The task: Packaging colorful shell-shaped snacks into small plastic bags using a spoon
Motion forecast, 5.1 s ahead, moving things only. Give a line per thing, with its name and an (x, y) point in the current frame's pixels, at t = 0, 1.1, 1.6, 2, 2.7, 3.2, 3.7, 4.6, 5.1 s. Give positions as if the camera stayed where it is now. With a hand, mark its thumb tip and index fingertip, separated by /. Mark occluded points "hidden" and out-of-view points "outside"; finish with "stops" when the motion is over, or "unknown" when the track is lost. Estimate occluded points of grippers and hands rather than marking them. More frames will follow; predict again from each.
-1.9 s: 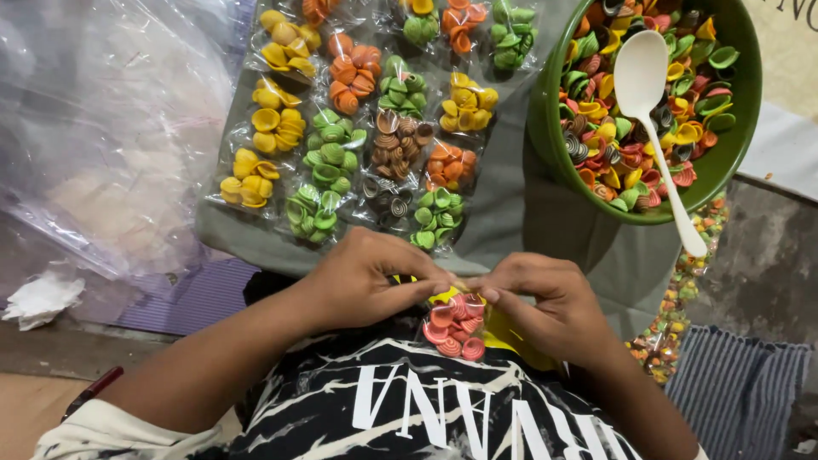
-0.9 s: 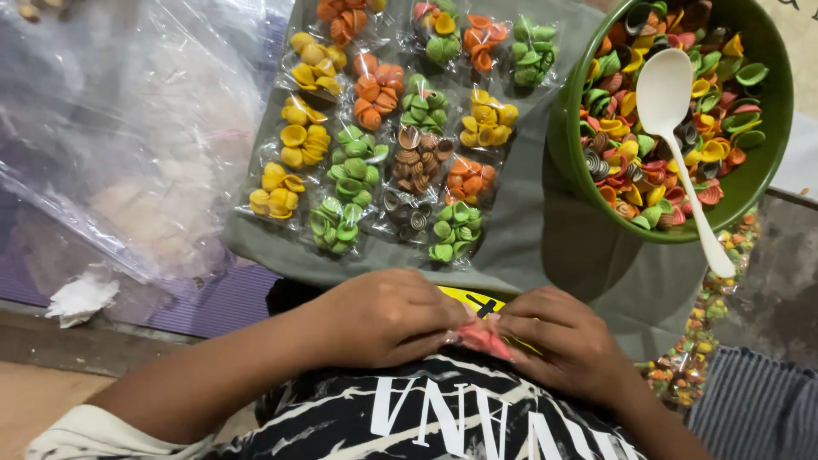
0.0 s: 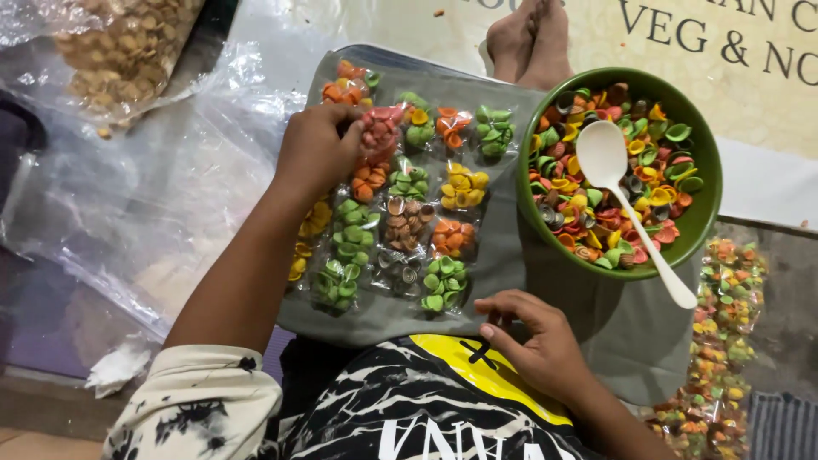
small clear plastic bag: hidden hidden hidden hidden hidden (330, 215) (518, 288) (454, 268) (542, 308)
small clear plastic bag: hidden hidden hidden hidden hidden hidden hidden (674, 342) (646, 352)
left hand: (363, 124)/(367, 118) (174, 217)/(178, 203) (250, 232)/(257, 230) (249, 232)/(246, 239) (217, 223)/(226, 232) (305, 218)/(331, 219) (491, 283)/(517, 276) (436, 276)/(428, 274) (507, 313)/(510, 300)
right hand: (481, 328)/(475, 310) (520, 307)/(516, 306) (505, 300)/(504, 303) (506, 304)/(502, 307) (505, 317)/(503, 313) (508, 317)/(503, 311) (539, 317)/(521, 291) (677, 371)/(675, 353) (619, 382)/(629, 364)

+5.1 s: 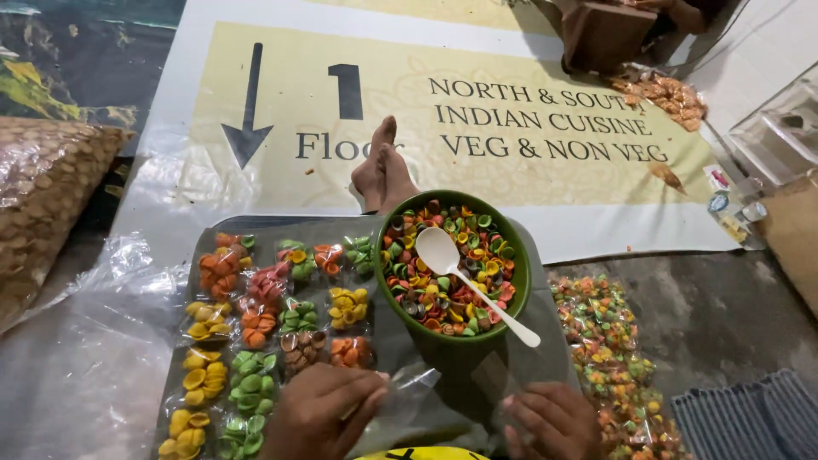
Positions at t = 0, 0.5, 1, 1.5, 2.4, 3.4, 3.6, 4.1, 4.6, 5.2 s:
small clear plastic bag: (409, 383) (415, 443) (404, 429) (412, 363) (404, 406) (392, 406) (408, 405) (387, 431) (443, 404) (431, 400)
left hand: (383, 398)/(384, 386) (410, 422)/(405, 417) (396, 388)/(404, 408) (386, 403)/(386, 377) (388, 409)/(387, 404) (372, 407)/(382, 400) (379, 411)/(391, 399) (403, 458)/(401, 393) (442, 435)/(443, 415) (428, 424)/(456, 402)
right hand: (505, 425)/(507, 406) (423, 421)/(421, 421) (431, 420)/(426, 406) (440, 373)/(428, 375) (421, 421)/(408, 395) (427, 416)/(408, 407) (431, 428)/(403, 417) (448, 455)/(410, 435) (463, 422)/(437, 393) (453, 421)/(422, 402)

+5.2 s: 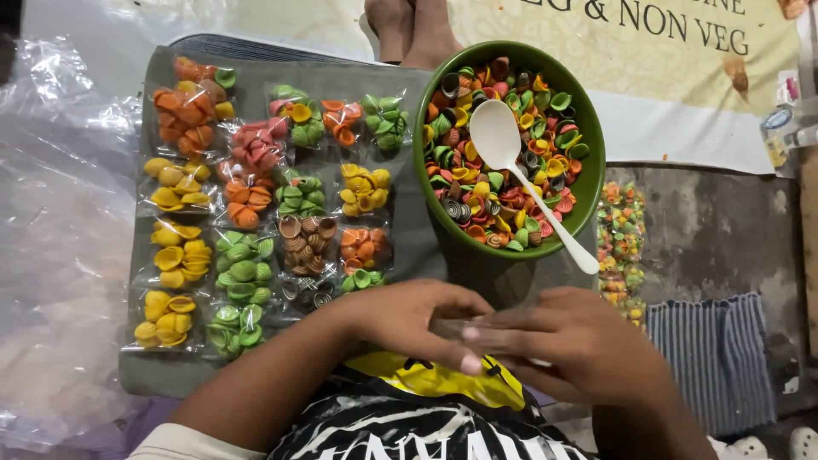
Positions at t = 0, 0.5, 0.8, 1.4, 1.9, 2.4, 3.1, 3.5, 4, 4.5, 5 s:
small clear plastic bag: (476, 335) (476, 313) (471, 304) (464, 295) (460, 287) (460, 289) (458, 289) (456, 285) stops
white plastic spoon: (523, 179) (523, 179) (533, 182) (618, 154) (650, 192) (647, 182) (620, 169) (651, 186) (607, 262) (659, 216) (627, 186)
dark striped shell snack: hidden hidden hidden hidden hidden hidden (528, 157) (560, 172) (487, 244) (456, 291) (454, 291)
left hand: (474, 366)/(496, 333) (481, 358)/(495, 333) (480, 348)/(492, 326) (480, 338)/(490, 313) (483, 331)/(484, 307) (481, 329)/(483, 305) (479, 331)/(481, 307) (478, 325)/(475, 299) stops
right hand: (504, 365)/(469, 340) (547, 288)/(551, 261) (585, 248)/(597, 210) (657, 150)/(636, 149) (698, 188)/(675, 194) (688, 180)/(668, 182) (662, 163)/(638, 166) (706, 186)/(687, 188) (656, 274)/(635, 268) (711, 224)/(690, 224) (673, 188)/(650, 190)

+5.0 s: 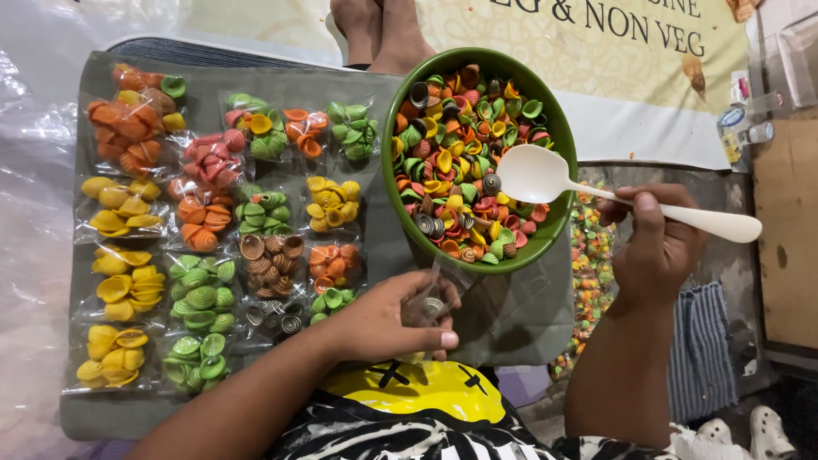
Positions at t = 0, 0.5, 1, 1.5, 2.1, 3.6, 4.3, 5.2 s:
white plastic spoon: (601, 193) (583, 189) (577, 195) (588, 240) (601, 211) (575, 288) (581, 223) (560, 225)
dark striped shell snack: (491, 184) (486, 189) (491, 196) (475, 245) hidden hidden hidden hidden
right hand: (645, 197)/(623, 197) (627, 186)/(608, 190) (623, 189)/(607, 192) (646, 240)/(628, 240) (649, 215)/(631, 216) (627, 301)/(601, 295) (631, 229)/(610, 226) (608, 221)/(593, 222)

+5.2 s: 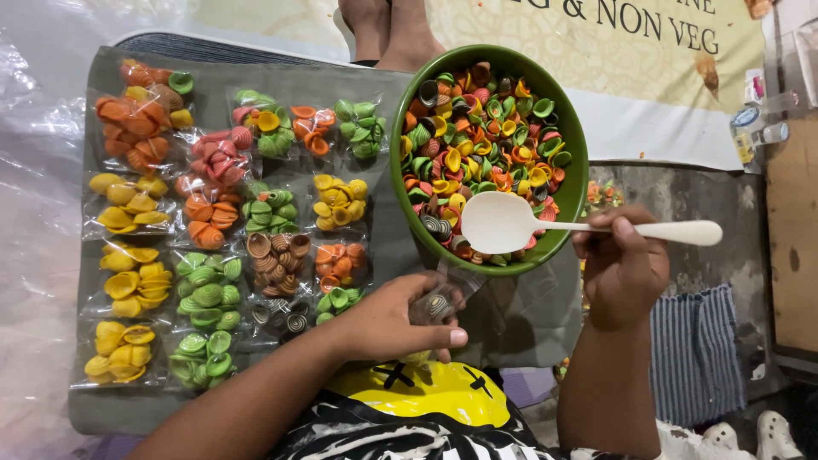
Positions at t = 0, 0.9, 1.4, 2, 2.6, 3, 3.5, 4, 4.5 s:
white plastic spoon: (570, 226) (567, 234) (558, 225) (568, 259) (559, 256) (530, 265) (546, 220) (586, 273) (542, 204)
dark striped shell snack: (442, 229) (455, 237) (461, 237) (454, 270) hidden hidden hidden hidden hidden
right hand: (620, 223)/(605, 224) (618, 237)/(595, 238) (614, 221)/(593, 225) (631, 270)/(606, 268) (602, 278)/(582, 270) (563, 291)/(544, 285) (605, 212)/(583, 219) (649, 288)/(623, 280) (596, 222)/(572, 218)

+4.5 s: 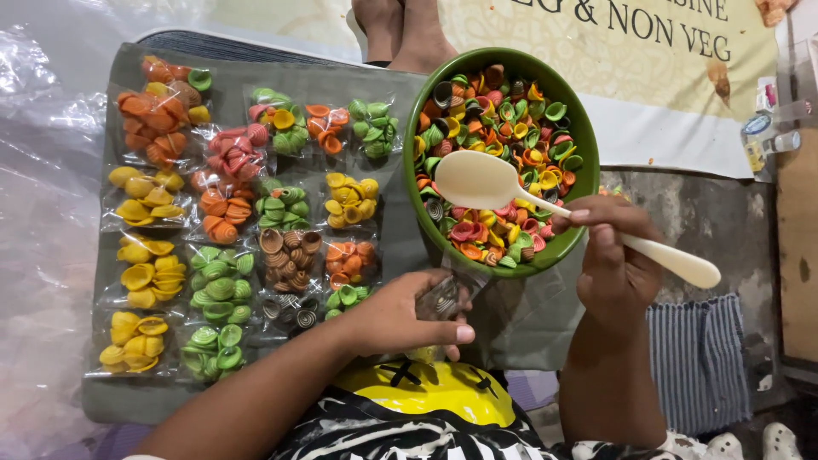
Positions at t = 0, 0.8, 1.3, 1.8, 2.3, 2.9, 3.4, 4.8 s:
white plastic spoon: (552, 207) (556, 224) (569, 260) (617, 240) (646, 222) (643, 227) (639, 217) (616, 227)
dark striped shell snack: (435, 210) (462, 237) (469, 269) hidden hidden hidden hidden hidden
right hand: (607, 226)/(582, 221) (614, 225)/(589, 226) (630, 269)/(605, 268) (667, 268)/(649, 252) (681, 240)/(662, 229) (675, 242)/(653, 234) (681, 222)/(661, 222) (656, 238)/(634, 232)

